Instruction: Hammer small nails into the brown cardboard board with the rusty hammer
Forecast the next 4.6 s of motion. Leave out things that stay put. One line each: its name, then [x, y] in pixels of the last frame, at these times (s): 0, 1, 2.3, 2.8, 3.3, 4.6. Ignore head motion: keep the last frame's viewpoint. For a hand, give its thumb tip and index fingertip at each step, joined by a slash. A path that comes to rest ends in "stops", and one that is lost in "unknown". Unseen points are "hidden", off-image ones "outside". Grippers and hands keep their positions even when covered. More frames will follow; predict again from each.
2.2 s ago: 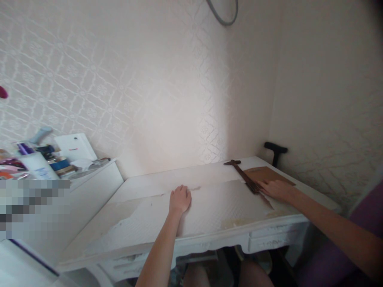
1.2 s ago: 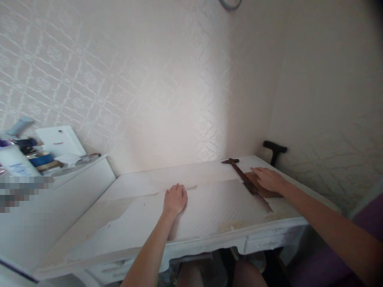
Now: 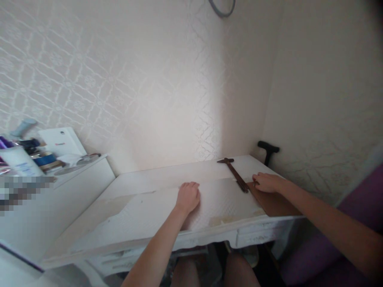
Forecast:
brown cardboard board: [273, 201] [280, 208] [199, 194] stops
left hand: [198, 191]/[200, 188] [257, 212]/[261, 202] [178, 181]/[183, 176] [179, 179]/[182, 176] [181, 181]/[186, 181] [182, 182]/[184, 182]
right hand: [256, 185]/[254, 183] [256, 184]/[255, 181] [190, 187]/[193, 175] [188, 185]/[188, 173] [190, 185]/[188, 175] [189, 186]/[187, 176]

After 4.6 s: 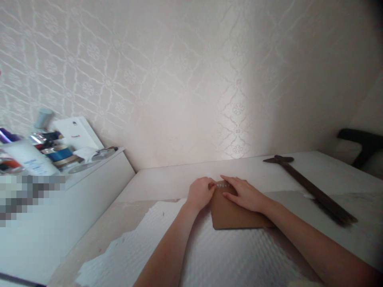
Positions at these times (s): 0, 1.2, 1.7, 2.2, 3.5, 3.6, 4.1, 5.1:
small nail: [215, 185] [215, 185] [212, 180] [192, 175] hidden hidden [159, 174] [159, 174]
left hand: [213, 186]/[216, 186] [212, 185]/[216, 187] [209, 181]/[212, 182] [189, 177]/[192, 176] [158, 171]/[157, 171] [165, 168]/[165, 166] [215, 187]/[219, 186] [215, 181]/[218, 182]

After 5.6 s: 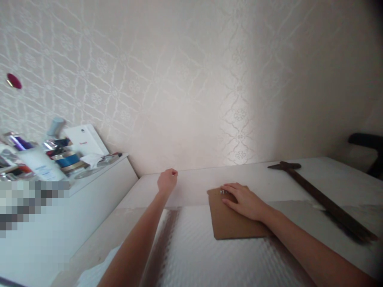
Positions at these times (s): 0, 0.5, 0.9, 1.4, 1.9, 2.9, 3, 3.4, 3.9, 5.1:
small nail: [178, 174] [165, 179] hidden hidden hidden hidden hidden hidden hidden hidden
small nail: [221, 191] [221, 191] [221, 191] [223, 189] [222, 190] [185, 174] [174, 175] [162, 182] hidden hidden
small nail: [223, 192] [223, 192] [223, 192] [223, 192] [223, 192] [223, 192] [223, 192] [223, 192] [223, 192] [172, 176]
left hand: [176, 174]/[176, 175] [163, 179]/[164, 180] [190, 174]/[190, 174] [221, 191]/[221, 191] [219, 190]/[218, 193] [184, 175]/[183, 176] [172, 176]/[173, 178] [160, 183]/[161, 184] [209, 184]/[208, 183] [171, 178]/[171, 178]

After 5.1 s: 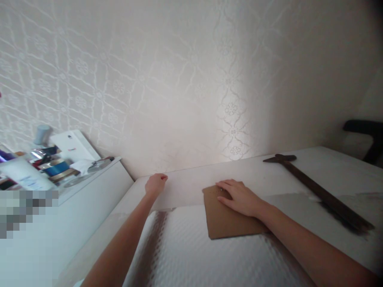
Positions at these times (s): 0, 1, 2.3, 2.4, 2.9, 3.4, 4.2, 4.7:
small nail: hidden hidden hidden [225, 188] [226, 187] [221, 179] [159, 183] hidden
left hand: [167, 178]/[167, 179] [221, 189]/[221, 190] [168, 178]/[169, 177] [181, 177]/[182, 177] [224, 188]/[224, 188] [222, 183]/[221, 182] [157, 184]/[160, 184] [198, 178]/[199, 177]
right hand: [220, 198]/[216, 186] [221, 198]/[217, 178] [220, 197]/[217, 183] [220, 197]/[218, 182] [217, 200]/[222, 183] [217, 200]/[222, 182] [217, 200]/[222, 180] [217, 200]/[223, 179]

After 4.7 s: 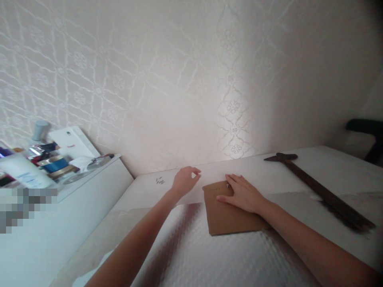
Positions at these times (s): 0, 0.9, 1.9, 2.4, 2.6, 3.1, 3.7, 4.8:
brown cardboard board: [233, 210] [233, 209] [234, 209] [243, 213] [231, 206] [152, 224] [102, 237] [115, 224]
rusty hammer: [316, 187] [316, 187] [316, 187] [316, 187] [316, 187] [303, 180] [235, 191] [157, 195]
small nail: [228, 186] [205, 174] hidden hidden hidden hidden hidden hidden
left hand: [198, 176]/[199, 175] [203, 174]/[204, 175] [164, 175]/[166, 174] [243, 211]/[236, 200] [261, 221]/[247, 200] [180, 227]/[180, 212] [133, 227]/[137, 213] [141, 221]/[144, 206]
right hand: [217, 198]/[223, 177] [217, 198]/[224, 177] [217, 198]/[224, 177] [235, 180]/[230, 170] [249, 180]/[243, 170] [304, 188]/[298, 180] [243, 196]/[237, 183] [169, 196]/[170, 192]

